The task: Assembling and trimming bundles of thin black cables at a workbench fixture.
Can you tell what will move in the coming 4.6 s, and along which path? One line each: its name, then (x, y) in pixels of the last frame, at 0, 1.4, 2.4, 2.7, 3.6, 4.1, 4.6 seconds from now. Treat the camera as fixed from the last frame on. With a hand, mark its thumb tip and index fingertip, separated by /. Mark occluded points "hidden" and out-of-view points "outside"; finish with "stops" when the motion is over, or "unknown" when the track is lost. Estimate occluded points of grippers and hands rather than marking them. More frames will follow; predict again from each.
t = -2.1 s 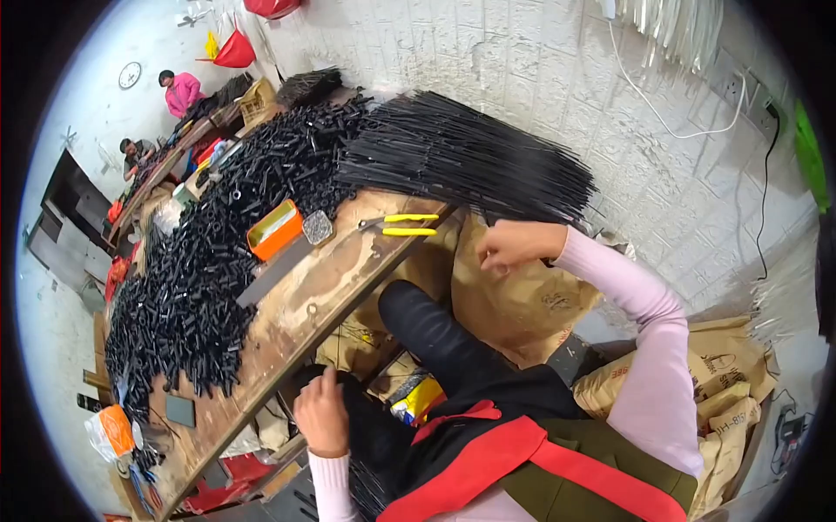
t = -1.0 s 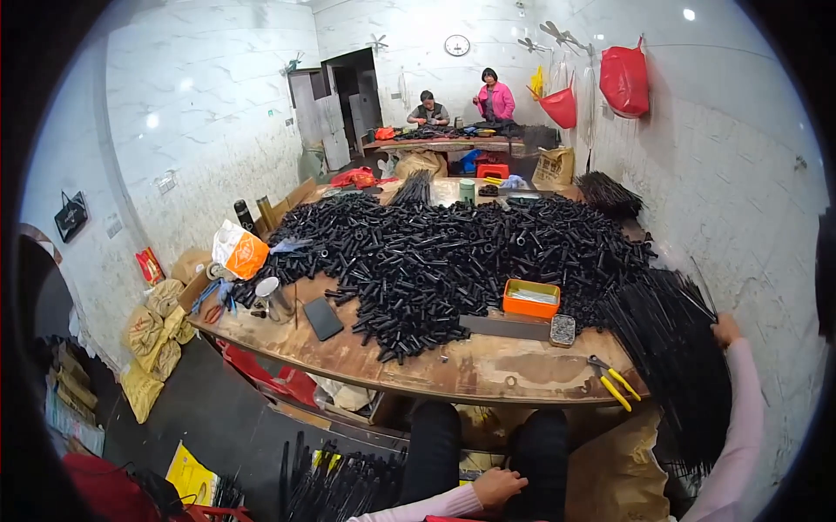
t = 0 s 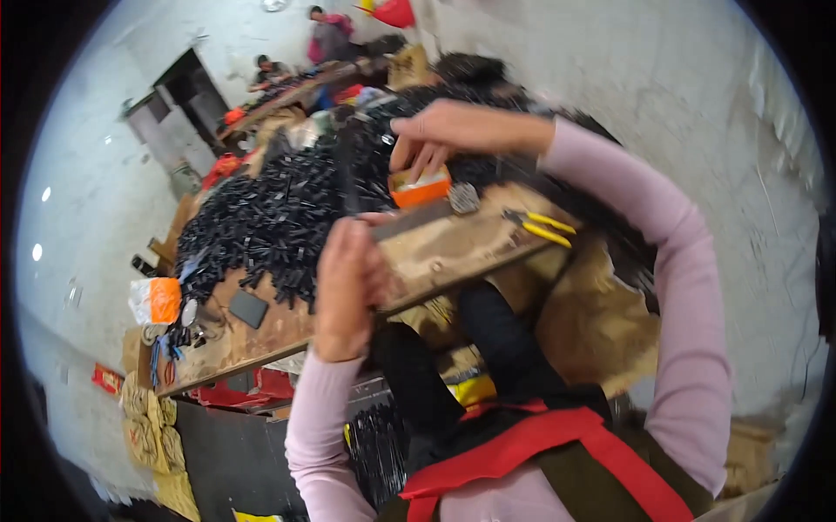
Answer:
bundle of thin black ribs: (350, 196) (436, 189) (502, 245) (488, 241) (409, 285) (414, 282) (418, 281)
left hand: (360, 223)/(383, 222) (444, 211)/(461, 205) (493, 260)/(514, 258) (490, 255)/(506, 256) (423, 289)/(430, 278) (399, 284)/(431, 277) (386, 237)/(419, 237)
right hand: (397, 129)/(402, 166) (452, 119)/(468, 136) (587, 163)/(592, 167) (574, 199)/(580, 196) (412, 244)/(401, 234) (382, 229)/(366, 240) (432, 329)/(421, 329)

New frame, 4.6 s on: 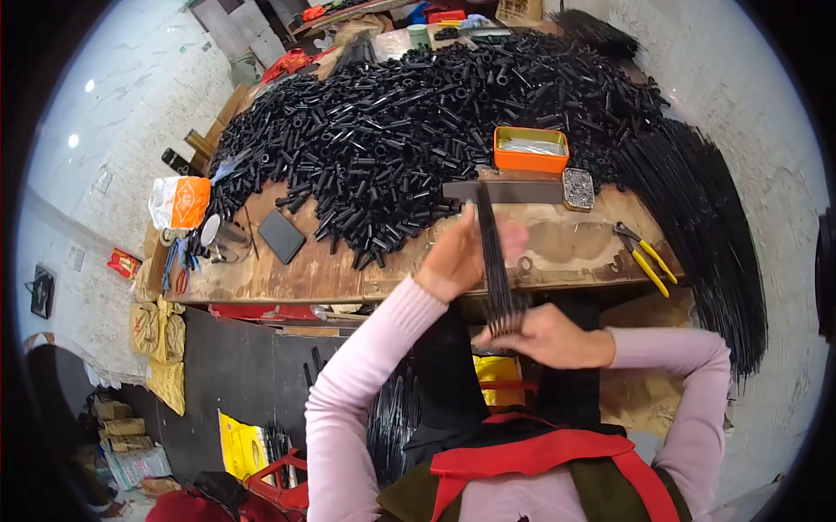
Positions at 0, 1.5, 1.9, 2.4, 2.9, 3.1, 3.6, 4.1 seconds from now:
bundle of thin black ribs: (496, 271) (512, 259) (512, 254) (506, 261) (502, 260) (500, 260) (507, 256) (510, 234)
left hand: (471, 202)/(510, 211) (504, 280)/(511, 253) (504, 282)/(507, 254) (518, 273)/(521, 249) (510, 274)/(509, 249) (507, 271)/(506, 245) (511, 275)/(515, 253) (530, 309)/(543, 254)
right hand: (497, 339)/(483, 333) (497, 199)/(513, 210) (502, 196)/(519, 210) (532, 365)/(529, 361) (518, 297)/(518, 280) (519, 297)/(516, 284) (513, 339)/(493, 325) (534, 142)/(535, 141)

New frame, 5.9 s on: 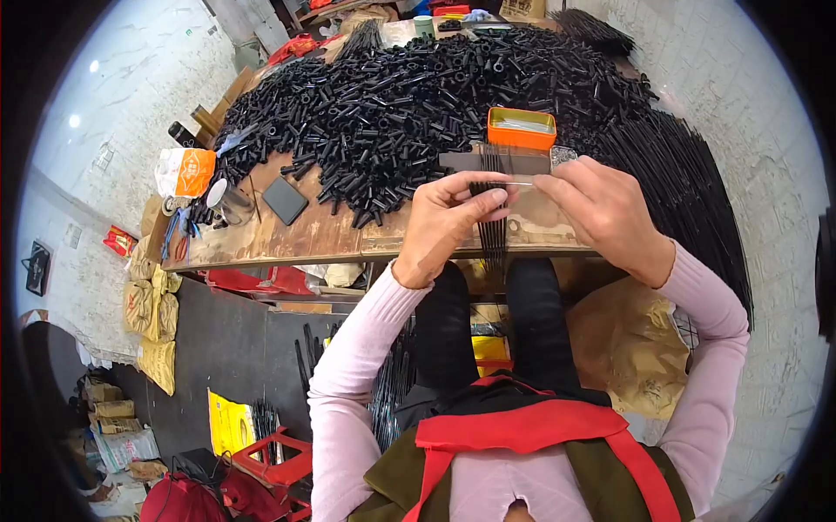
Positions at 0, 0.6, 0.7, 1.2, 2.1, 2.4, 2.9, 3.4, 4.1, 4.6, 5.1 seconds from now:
thin silver wire: (520, 184) (502, 189) (499, 193) (503, 281) (503, 294) (505, 294) (509, 296) (508, 295) (507, 298) (504, 293) (509, 299)
left hand: (496, 192)/(504, 177) (497, 233)/(495, 209) (487, 258)/(488, 216) (496, 263)/(520, 225) (492, 251)/(520, 222) (484, 248)/(519, 221) (484, 247)/(520, 221) (484, 248)/(519, 222) (487, 248)/(520, 222) (481, 257)/(519, 219) (481, 257)/(518, 220)
right hand: (564, 203)/(541, 177) (551, 174)/(533, 148) (564, 154)/(554, 136) (525, 127)/(527, 126) (523, 161)/(515, 150) (520, 160)/(511, 150) (523, 161)/(513, 150) (521, 162)/(511, 148) (511, 156)/(506, 146) (527, 151)/(525, 147) (526, 154)/(520, 149)

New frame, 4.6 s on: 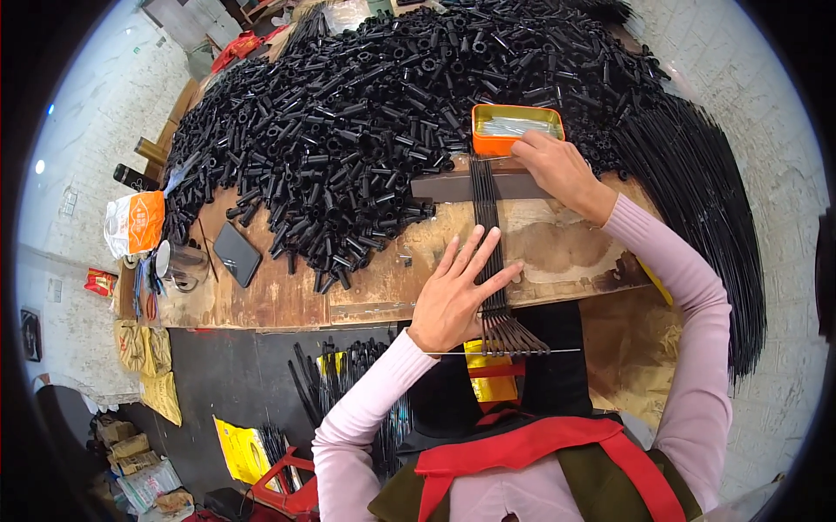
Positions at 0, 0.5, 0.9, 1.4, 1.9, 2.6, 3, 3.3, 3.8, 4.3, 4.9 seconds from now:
bundle of thin black ribs: (490, 261) (491, 261) (490, 260) (494, 281) (489, 313) (490, 313) (491, 313) (491, 313) (491, 311) (527, 244) (554, 308)
thin silver wire: (504, 351) (510, 358) (513, 351) (482, 418) (447, 479) (451, 481) (453, 482) (457, 481) (461, 471) hidden hidden
left hand: (474, 303)/(520, 260) (475, 303)/(519, 262) (474, 301)/(520, 258) (473, 308)/(522, 270) (467, 312)/(517, 280) unknown
right hand: (525, 161)/(521, 155) (523, 164)/(515, 158) (508, 161)/(504, 151) (518, 127)/(516, 124) (521, 173)/(512, 164) (505, 173)/(501, 168) (497, 170)/(491, 162) (520, 167)/(513, 161) (508, 173)/(488, 141) (522, 304)/(500, 299) (670, 333)/(702, 329)

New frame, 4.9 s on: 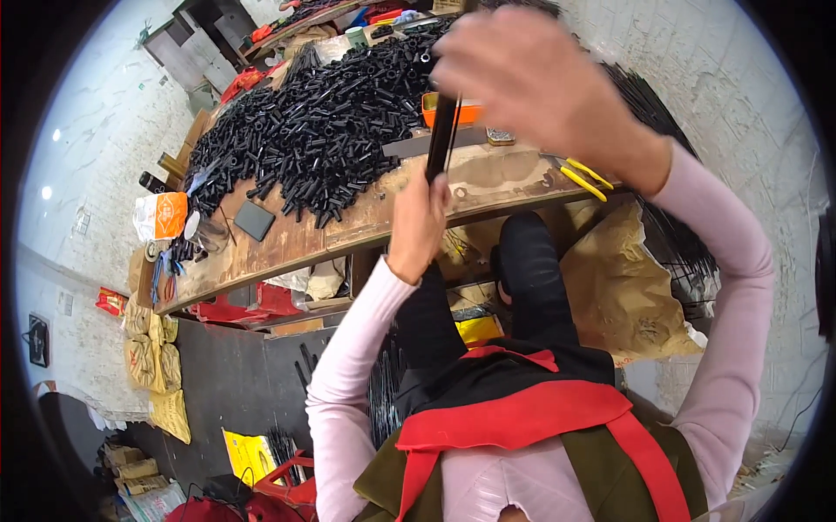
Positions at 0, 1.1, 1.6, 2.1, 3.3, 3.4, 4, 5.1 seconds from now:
bundle of thin black ribs: (443, 137) (470, 266) (476, 246) (472, 242) (580, 381) (590, 395) (506, 366) (504, 356)
handful of black plastic sleeves: hidden hidden (292, 174) (284, 211) (378, 211) (393, 211) (388, 273) (416, 277)
left hand: (440, 180)/(443, 182) (472, 322)/(468, 301) (311, 170)/(296, 165) (293, 204)/(290, 208) (536, 235)/(542, 208) (451, 218)/(455, 208) (398, 258)/(403, 252) (430, 267)/(434, 266)
right hand: (477, 97)/(451, 65) (472, 263)/(461, 269) (466, 241)/(466, 237) (460, 236)/(460, 233) (468, 293)/(460, 286) (471, 301)/(465, 301) (465, 311)/(462, 310) (466, 308)/(465, 309)

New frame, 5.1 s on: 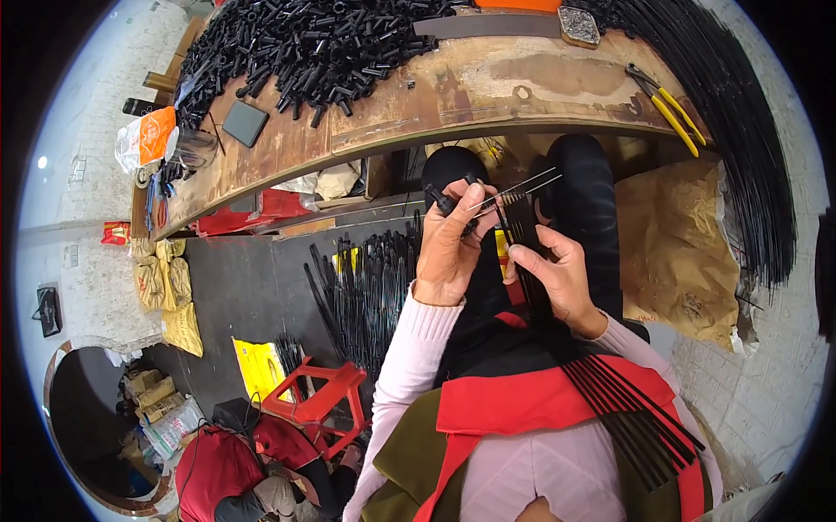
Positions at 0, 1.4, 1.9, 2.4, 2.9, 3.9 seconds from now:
handful of black plastic sleeves: (451, 201) (452, 202) (448, 203) (450, 204) (451, 210) (452, 218)
left hand: (472, 190)/(477, 189) (471, 192)/(479, 177) (470, 194)/(465, 165) (471, 195)/(476, 178) (474, 203)/(477, 185) (478, 214)/(476, 186)

